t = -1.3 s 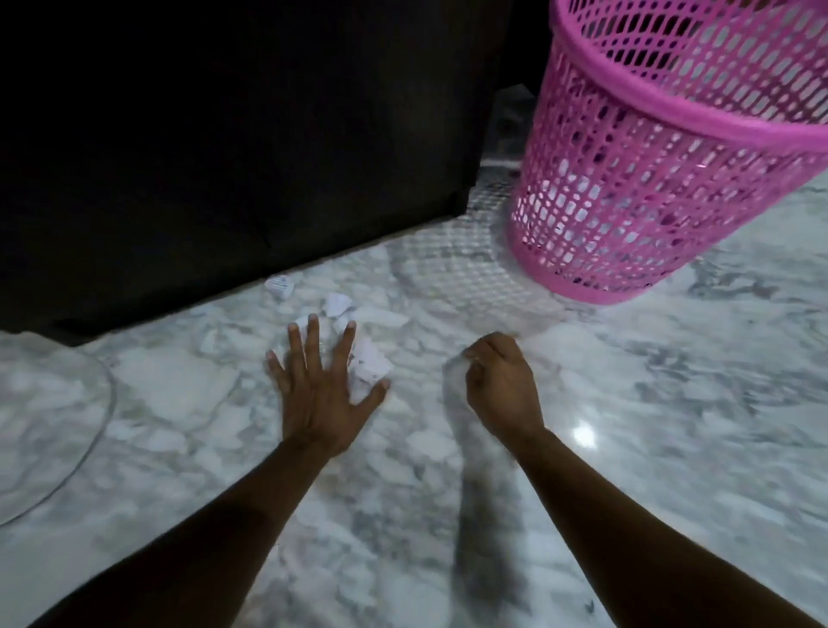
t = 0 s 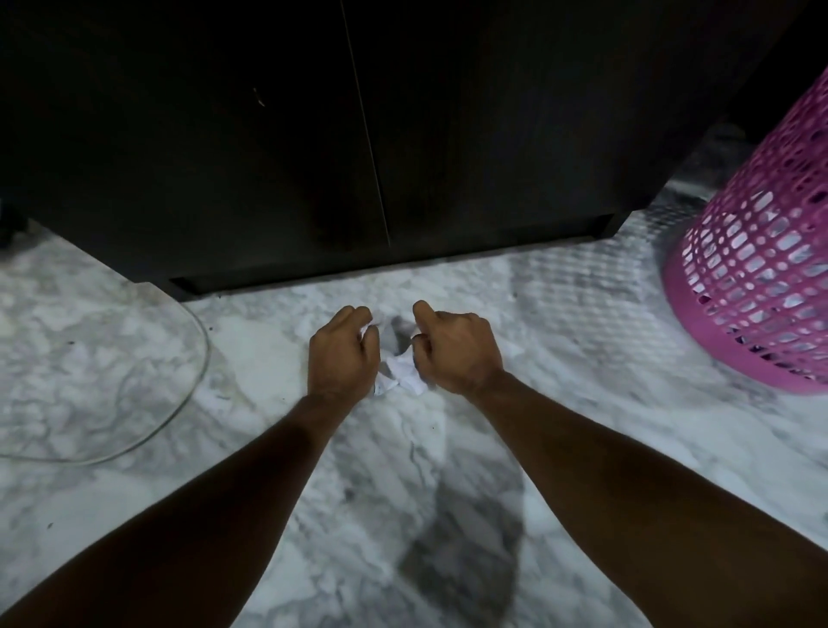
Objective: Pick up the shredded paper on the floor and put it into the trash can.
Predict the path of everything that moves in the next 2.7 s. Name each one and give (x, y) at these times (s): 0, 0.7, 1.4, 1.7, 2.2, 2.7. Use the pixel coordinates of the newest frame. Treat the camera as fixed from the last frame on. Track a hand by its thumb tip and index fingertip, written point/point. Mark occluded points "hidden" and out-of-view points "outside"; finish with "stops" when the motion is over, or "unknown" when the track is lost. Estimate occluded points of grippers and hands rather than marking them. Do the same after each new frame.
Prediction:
bunch of white paper scraps: (378, 356) (404, 348) (469, 236) outside outside hidden
bunch of white paper scraps: (413, 363) (472, 344) (570, 313) outside outside hidden
left hand: (365, 326)/(370, 333) (410, 345)/(398, 339) (476, 252)/(446, 257) outside outside outside
right hand: (427, 335)/(427, 326) (494, 341)/(487, 362) (601, 266)/(585, 296) unknown

